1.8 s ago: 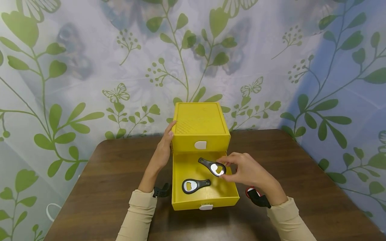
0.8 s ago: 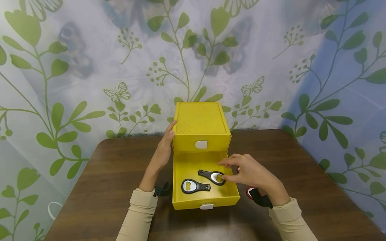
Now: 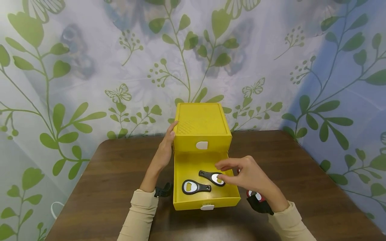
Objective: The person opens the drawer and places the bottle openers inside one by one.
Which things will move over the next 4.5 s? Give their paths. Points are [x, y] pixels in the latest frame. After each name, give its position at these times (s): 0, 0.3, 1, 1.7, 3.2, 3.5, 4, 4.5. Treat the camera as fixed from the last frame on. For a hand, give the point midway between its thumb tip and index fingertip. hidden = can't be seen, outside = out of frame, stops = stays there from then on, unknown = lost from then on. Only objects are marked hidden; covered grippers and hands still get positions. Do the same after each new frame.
black bottle opener: [212, 177] [212, 177] [212, 177] [212, 177] [213, 174] [212, 170] [210, 160] hidden
black bottle opener: [195, 187] [195, 187] [195, 187] [195, 187] [195, 184] [194, 179] [193, 167] hidden
yellow middle drawer: [205, 182] [205, 182] [205, 182] [205, 182] [204, 179] [203, 176] [202, 169] [201, 163]
right hand: [220, 174] [215, 182] [213, 196] [217, 208] [214, 205] [213, 198] [210, 182] [208, 166]

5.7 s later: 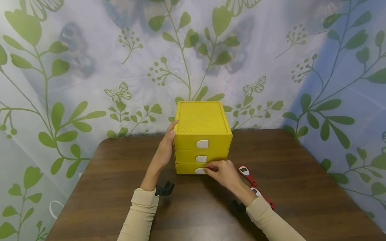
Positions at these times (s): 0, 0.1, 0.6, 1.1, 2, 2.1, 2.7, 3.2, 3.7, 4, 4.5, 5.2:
yellow bottom drawer: [199, 169] [199, 169] [199, 171] [200, 175] [201, 182] [201, 184] [202, 189] [203, 192] stops
right hand: [207, 170] [206, 171] [207, 174] [208, 183] [209, 198] [210, 202] [212, 214] [212, 217] [217, 206] [220, 195] [231, 176] [242, 165]

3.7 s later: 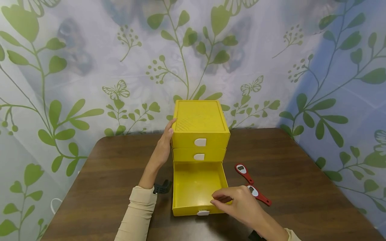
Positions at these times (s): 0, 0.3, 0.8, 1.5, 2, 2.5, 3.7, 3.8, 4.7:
red bottle opener: [244, 173] [244, 173] [244, 173] [244, 173] [244, 173] [243, 171] [241, 168] [240, 167] [230, 167]
right hand: [214, 203] [218, 192] [228, 173] [239, 163] [243, 164] [243, 167] [241, 165] [241, 165] [230, 166]

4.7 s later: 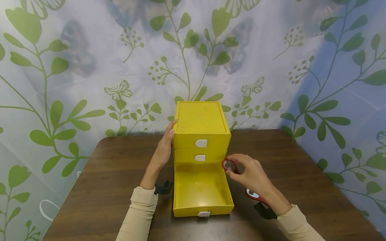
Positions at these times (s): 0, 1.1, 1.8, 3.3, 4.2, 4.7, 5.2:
red bottle opener: [231, 167] [213, 178] [210, 185] stops
right hand: [230, 166] [211, 177] [213, 177] [233, 177] [247, 183] [250, 189] [250, 192]

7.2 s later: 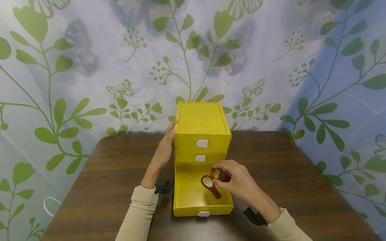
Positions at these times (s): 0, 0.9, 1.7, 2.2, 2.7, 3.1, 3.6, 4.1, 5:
red bottle opener: [210, 186] [210, 186] [210, 186] [210, 186] [210, 186] [210, 186] [210, 186] [210, 185] [208, 175]
red bottle opener: [220, 175] [202, 177] [190, 187] [190, 187] [190, 187] [190, 187] [190, 187] [191, 187] [190, 176]
right hand: [216, 176] [197, 178] [196, 177] [207, 183] [215, 196] [219, 207] [214, 218] [211, 215] [208, 199]

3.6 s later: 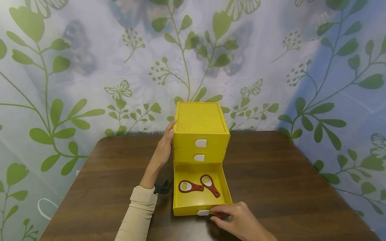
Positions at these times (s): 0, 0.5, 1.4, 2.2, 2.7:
red bottle opener: [209, 185] [210, 185] [208, 175] hidden hidden
red bottle opener: [190, 187] [190, 187] [189, 176] hidden hidden
yellow bottom drawer: [201, 190] [201, 190] [199, 183] [198, 175] [198, 170]
right hand: [213, 217] [210, 215] [207, 199] [204, 182] [204, 173]

